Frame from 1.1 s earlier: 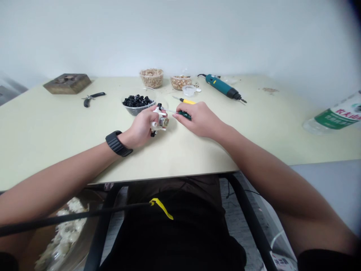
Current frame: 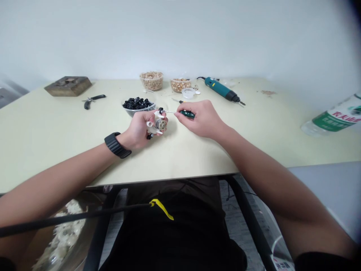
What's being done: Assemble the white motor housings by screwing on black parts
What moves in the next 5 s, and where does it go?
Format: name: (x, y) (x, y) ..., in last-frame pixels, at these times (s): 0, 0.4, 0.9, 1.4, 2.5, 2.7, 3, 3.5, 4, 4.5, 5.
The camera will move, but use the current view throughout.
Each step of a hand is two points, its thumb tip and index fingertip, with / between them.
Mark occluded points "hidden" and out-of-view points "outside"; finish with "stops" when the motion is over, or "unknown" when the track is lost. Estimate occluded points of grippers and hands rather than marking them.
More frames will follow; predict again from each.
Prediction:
green-handled screwdriver: (183, 114) (182, 116) (181, 119) (182, 118) (176, 121) (180, 120) (174, 119) (174, 121) (174, 121) (176, 118) (180, 114)
left hand: (156, 124)/(163, 118) (158, 126)/(163, 120) (162, 129)/(164, 123) (163, 129)/(164, 124) (163, 129)/(165, 124) (163, 126)/(164, 121) (163, 127)/(164, 122) (164, 129)/(166, 125) (165, 130)/(167, 125) (165, 126)/(165, 119) (158, 124)/(160, 117)
right hand: (176, 114)/(177, 118) (176, 116)/(179, 121) (174, 119)/(182, 127) (171, 118)/(179, 124) (171, 122)/(178, 129) (171, 121)/(177, 126) (174, 119)/(176, 124) (172, 120)/(178, 131) (172, 121)/(182, 130) (170, 122)/(176, 124) (175, 117)/(175, 121)

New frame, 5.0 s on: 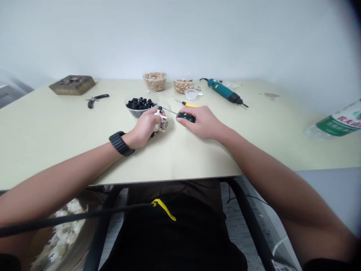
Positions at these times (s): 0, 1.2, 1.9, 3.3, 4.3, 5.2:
green-handled screwdriver: (182, 115) (183, 116) (182, 118) (184, 120) (174, 120) (184, 121)
right hand: (177, 118)/(177, 122) (178, 119)/(176, 120) (177, 120)/(176, 118) (174, 119)/(179, 128) (172, 121)/(178, 124) (172, 120)/(181, 128)

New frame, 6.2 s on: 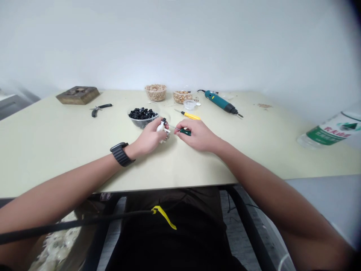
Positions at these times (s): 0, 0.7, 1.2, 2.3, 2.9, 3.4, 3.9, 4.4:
green-handled screwdriver: (182, 131) (182, 128) (183, 128) (183, 129) (183, 131) (185, 123) (184, 127) (184, 127)
right hand: (177, 133)/(175, 135) (175, 130)/(176, 132) (176, 129)/(173, 130) (172, 129)/(178, 135) (174, 128)/(183, 138) (177, 124)/(178, 127) (175, 127)/(176, 131) (176, 128)/(176, 132)

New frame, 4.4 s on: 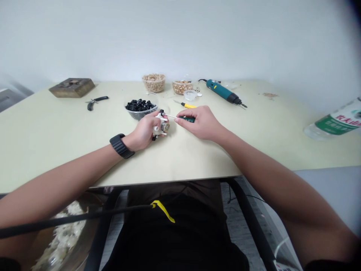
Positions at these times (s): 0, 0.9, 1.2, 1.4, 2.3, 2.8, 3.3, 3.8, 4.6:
white motor housing with black parts: (161, 125) (163, 125) (163, 125) (162, 124) (164, 125) (163, 125) (167, 127) (168, 127) (169, 124)
green-handled screwdriver: (184, 118) (183, 122) (183, 122) (176, 121) (174, 121) (175, 121) (186, 115) (186, 118) (183, 119)
left hand: (161, 127)/(165, 119) (167, 129)/(166, 124) (165, 129)/(164, 124) (165, 130)/(164, 124) (166, 130)/(166, 124) (166, 132)/(167, 124) (169, 118)/(167, 118) (174, 120)/(164, 121) (173, 114)/(161, 119)
right hand: (176, 119)/(176, 124) (174, 121)/(181, 129) (174, 120)/(183, 131) (169, 120)/(180, 130) (172, 122)/(178, 130) (173, 122)/(185, 130) (186, 121)/(182, 121) (185, 121)/(182, 122) (173, 125)/(173, 123)

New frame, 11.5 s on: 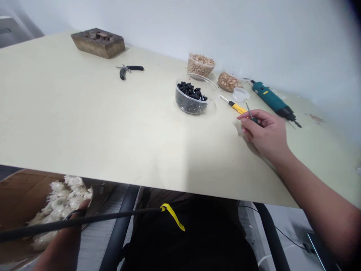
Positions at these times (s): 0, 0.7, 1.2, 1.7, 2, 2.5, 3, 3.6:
green-handled screwdriver: (252, 117) (255, 117) (258, 112) (248, 116) (243, 119) stops
white motor housing: hidden hidden (216, 140) (229, 134) stops
clear bowl of black parts: (193, 96) (193, 96) (193, 96) (193, 96) (194, 100) (194, 111) (198, 108) (198, 108)
small black plastic part: hidden hidden hidden hidden hidden hidden (198, 95) (205, 82)
right hand: (237, 120)/(238, 119) (242, 119)/(239, 118) (246, 121)/(249, 105) (246, 122)/(235, 112) (243, 125)/(231, 120) (243, 126)/(231, 120) (243, 127)/(232, 120) (243, 123)/(236, 110)

